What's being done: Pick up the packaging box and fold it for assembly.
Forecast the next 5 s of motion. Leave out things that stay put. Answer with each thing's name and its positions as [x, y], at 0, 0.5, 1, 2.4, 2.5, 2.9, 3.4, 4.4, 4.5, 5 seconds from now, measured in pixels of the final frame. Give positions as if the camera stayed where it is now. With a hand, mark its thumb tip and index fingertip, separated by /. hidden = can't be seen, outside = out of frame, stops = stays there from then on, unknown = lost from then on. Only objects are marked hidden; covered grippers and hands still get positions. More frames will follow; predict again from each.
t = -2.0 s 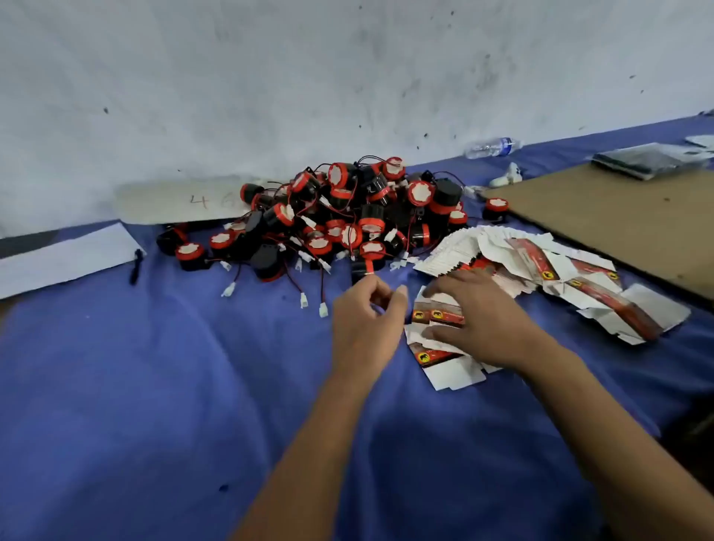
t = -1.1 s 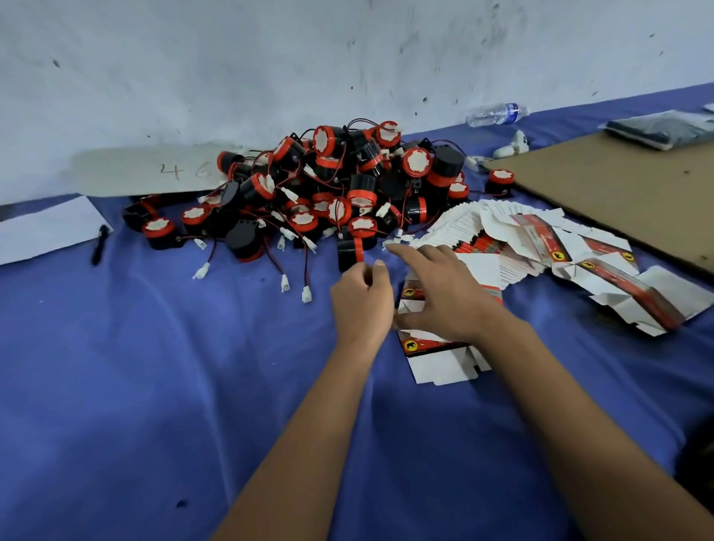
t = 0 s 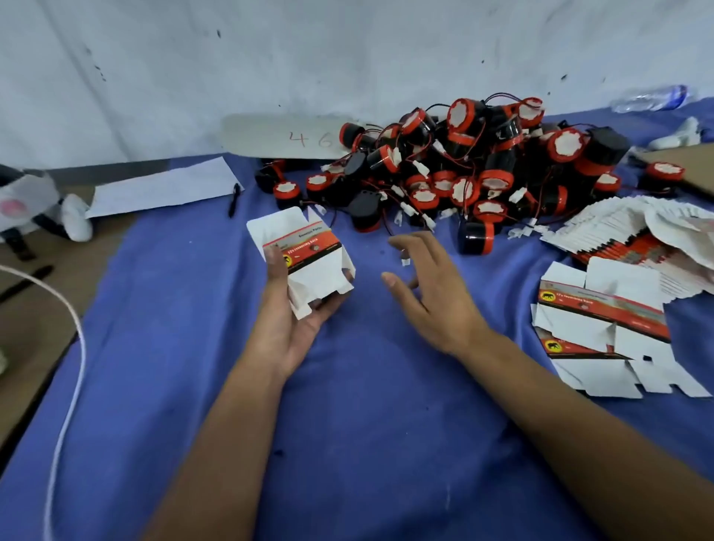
red and white packaging box: [306, 253] [339, 258] [367, 247] [357, 267] [360, 271] [355, 274] [349, 275] [360, 272] [359, 279] [355, 292]
left hand: [279, 242]/[314, 243] [333, 249]/[343, 251] [339, 251]/[331, 235] [324, 296]/[341, 245] [318, 300]/[350, 250] [355, 270]/[348, 266] [346, 275]/[336, 255] [336, 283]/[345, 242] [351, 284]/[349, 247] [362, 275]/[348, 266]
right hand: [388, 271]/[391, 243] [362, 272]/[375, 223] [370, 269]/[374, 241] [374, 272]/[366, 239] [379, 269]/[370, 245] [375, 275]/[360, 251] [376, 311]/[361, 256] [374, 281]/[370, 247] [374, 279]/[370, 249] [360, 312]/[351, 263]

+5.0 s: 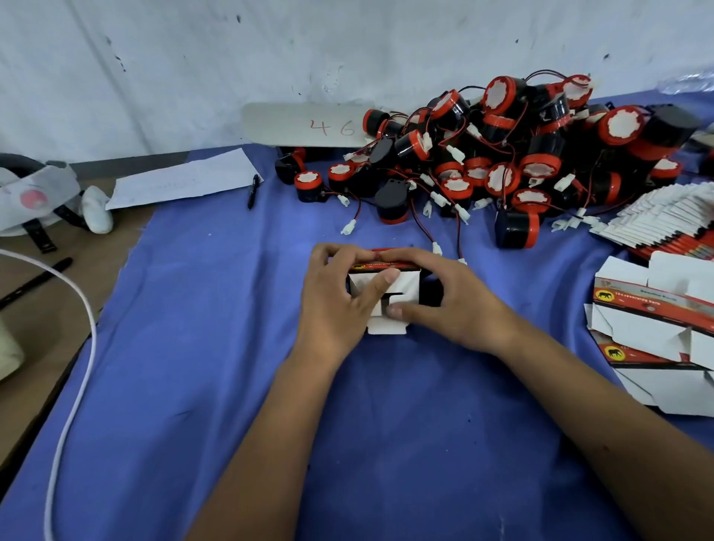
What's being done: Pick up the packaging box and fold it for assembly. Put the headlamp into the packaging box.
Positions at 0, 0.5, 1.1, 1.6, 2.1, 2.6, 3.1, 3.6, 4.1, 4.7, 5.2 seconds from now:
red and white packaging box: [385, 288] [364, 272] [405, 256] [398, 261] [403, 260] [391, 271] [368, 272] [376, 277] [385, 272] [385, 273] [378, 276]
black and red headlamp: [517, 229] [517, 229] [517, 229] [517, 229] [517, 229] [518, 229] [389, 256] [380, 252] [385, 252] [379, 259] [378, 258]
left hand: [394, 269]/[376, 260] [368, 243]/[356, 248] [380, 253]/[394, 217] [371, 259]/[383, 222] [401, 255]/[380, 221] [366, 274]/[370, 261] [359, 267]/[345, 266] [353, 261]/[357, 266] [351, 250]/[375, 250] [345, 248]/[350, 274] [352, 251]/[364, 263]
right hand: [391, 310]/[381, 256] [383, 293]/[387, 224] [397, 278]/[410, 223] [394, 274]/[421, 225] [395, 304]/[374, 245] [503, 259]/[500, 202] [382, 276]/[394, 223] [382, 269]/[381, 209] [385, 271]/[388, 239] [427, 244]/[435, 253] [369, 258]/[389, 244]

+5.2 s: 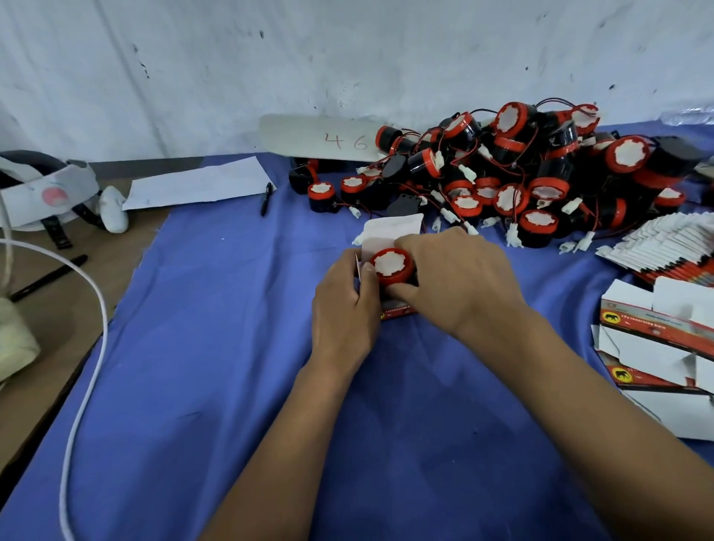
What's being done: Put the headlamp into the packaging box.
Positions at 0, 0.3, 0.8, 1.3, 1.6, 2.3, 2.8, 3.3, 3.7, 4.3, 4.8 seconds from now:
red and white packaging box: [390, 288] [390, 287] [392, 287] [390, 290] [388, 290] [394, 289] [402, 288] [409, 288] [401, 290] [404, 288] [409, 292]
black and red headlamp: [392, 270] [380, 275] [381, 284] [383, 286] [383, 283] [392, 280] [401, 281] [406, 283] [399, 286] hidden hidden
left hand: [367, 262]/[378, 275] [356, 257]/[366, 277] [377, 268]/[379, 268] [357, 258]/[373, 278] [360, 248]/[384, 267] [373, 269]/[375, 284] [381, 281]/[390, 270] [387, 274]/[386, 265] stops
right hand: [384, 270]/[403, 257] [371, 291]/[364, 248] [377, 283]/[388, 275] [384, 277]/[407, 292] [378, 279]/[403, 274] [390, 275]/[409, 262] [398, 279]/[421, 290] [429, 245]/[421, 249] [398, 255]/[388, 258] [401, 272]/[384, 284] [398, 261]/[380, 270]

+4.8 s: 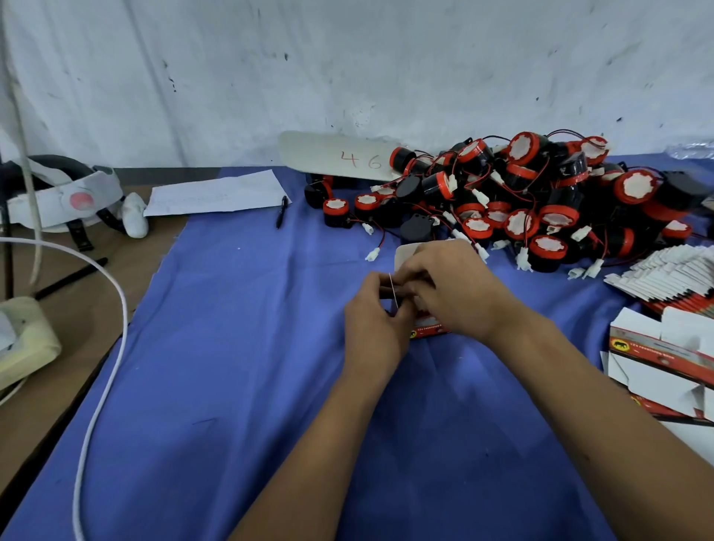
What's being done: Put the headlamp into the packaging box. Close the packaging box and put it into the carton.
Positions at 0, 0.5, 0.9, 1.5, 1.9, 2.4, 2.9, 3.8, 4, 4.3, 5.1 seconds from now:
red and white packaging box: [422, 310] [430, 314] [431, 312] [427, 313] [430, 305] [435, 305] [436, 314] [420, 314] [421, 311] [422, 310] [427, 306]
left hand: [404, 293]/[404, 286] [416, 309]/[416, 285] [408, 311]/[416, 289] [410, 308]/[415, 289] [410, 301]/[417, 285] [426, 307]/[421, 296] [419, 303]/[422, 297] [398, 297]/[411, 284] [403, 300]/[413, 285] [406, 306]/[410, 297] [412, 329]/[411, 288]
right hand: [413, 280]/[395, 288] [418, 296]/[406, 303] [423, 302]/[408, 308] [427, 304]/[408, 304] [428, 300]/[416, 293] [456, 281]/[450, 278] [450, 276]/[439, 284] [434, 302]/[425, 287] [436, 306]/[425, 290] [437, 307]/[426, 295] [425, 309]/[432, 304]

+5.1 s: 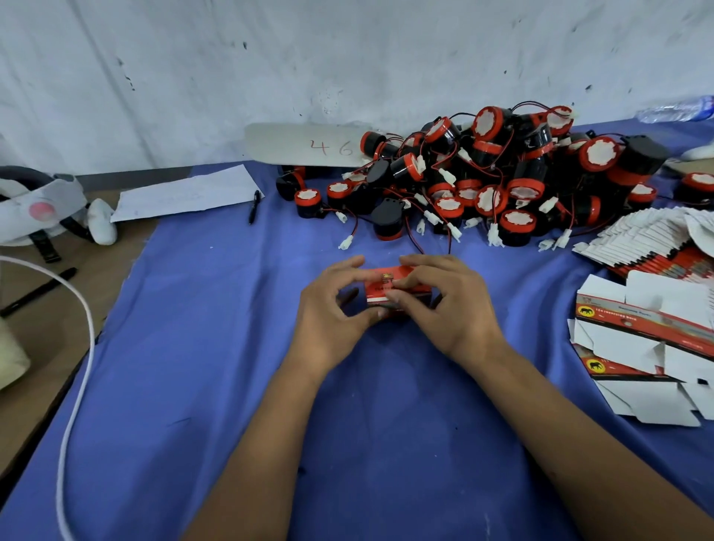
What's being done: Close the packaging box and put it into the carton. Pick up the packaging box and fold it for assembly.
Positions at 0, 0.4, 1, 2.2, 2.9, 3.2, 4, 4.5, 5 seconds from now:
red and white packaging box: [396, 289] [389, 292] [387, 289] outside hidden hidden hidden hidden hidden
red and white packaging box: [646, 327] [646, 327] [646, 327] [646, 327] [646, 327] [646, 327] [469, 244] [380, 266] [392, 268]
left hand: [384, 313]/[380, 273] [388, 317]/[369, 266] [385, 309]/[373, 271] [692, 234]/[704, 219] unknown
right hand: [394, 292]/[401, 287] [392, 293]/[373, 287] [395, 307]/[374, 290] outside unknown

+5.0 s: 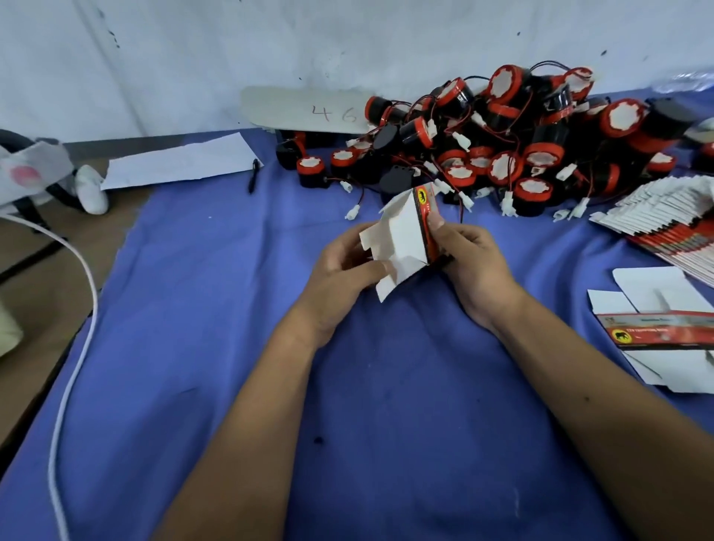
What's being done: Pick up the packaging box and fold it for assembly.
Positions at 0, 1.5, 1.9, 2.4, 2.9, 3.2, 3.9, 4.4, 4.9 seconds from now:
red and white packaging box: [407, 234] [377, 246] [367, 238] [391, 243] [394, 251] [405, 250] [390, 249] [405, 243] [399, 249]
left hand: [382, 270]/[390, 235] [358, 249]/[330, 230] [356, 265]/[352, 214] [360, 271]/[379, 219] [368, 274]/[384, 219] [383, 274]/[390, 223] [396, 265]/[389, 220] [370, 255]/[385, 210] [389, 240]/[383, 216]
right hand: [426, 214]/[407, 250] [408, 258]/[400, 224] [388, 260]/[389, 231] [406, 248]/[392, 216] [392, 264]/[395, 218] [410, 263]/[399, 219] [399, 262]/[401, 218] [408, 242]/[413, 211] [400, 270]/[407, 207]

